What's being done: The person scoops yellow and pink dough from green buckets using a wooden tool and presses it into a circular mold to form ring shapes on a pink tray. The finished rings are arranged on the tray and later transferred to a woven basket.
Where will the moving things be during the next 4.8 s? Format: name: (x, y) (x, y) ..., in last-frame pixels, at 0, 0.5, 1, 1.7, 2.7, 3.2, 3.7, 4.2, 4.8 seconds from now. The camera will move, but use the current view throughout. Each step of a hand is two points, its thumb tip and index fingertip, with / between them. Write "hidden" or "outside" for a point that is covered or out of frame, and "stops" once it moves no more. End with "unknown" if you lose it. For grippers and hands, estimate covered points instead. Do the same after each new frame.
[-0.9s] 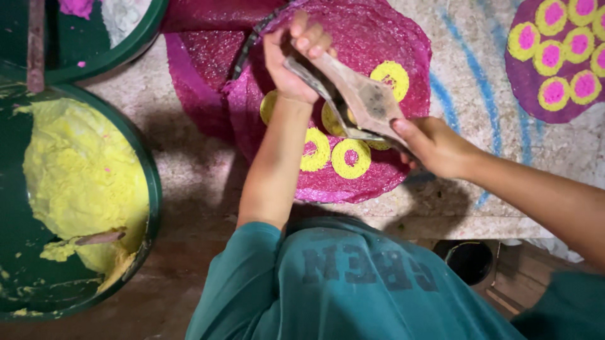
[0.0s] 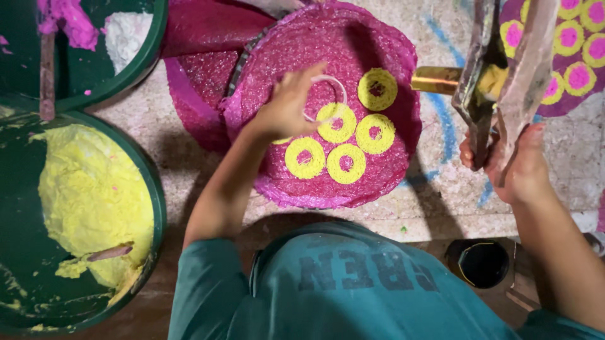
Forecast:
wooden dough press with brass barrel: (493, 83) (445, 77) (311, 70) (301, 63) (511, 88) (521, 120) (309, 309) outside outside
thin white ring mold: (323, 98) (310, 86) (306, 97) (306, 97) (314, 77) (340, 50) stops
wooden spatula for yellow dough: (110, 252) (110, 252) (110, 252) (110, 252) (110, 252) (110, 252) (110, 252) (110, 252) (84, 254)
left hand: (321, 132)/(325, 63) (327, 95)/(309, 37) (196, 10)/(232, 27) (199, 3)/(228, 26) (314, 106)/(318, 37) (334, 87)/(358, 7) (334, 300)/(342, 287) outside outside
right hand: (549, 128)/(472, 132) (493, 114)/(439, 127) (357, 78)/(372, 113) (340, 75)/(353, 85) (551, 134)/(487, 132) (531, 170)/(483, 164) (386, 328)/(389, 258) outside (72, 270)/(62, 247)

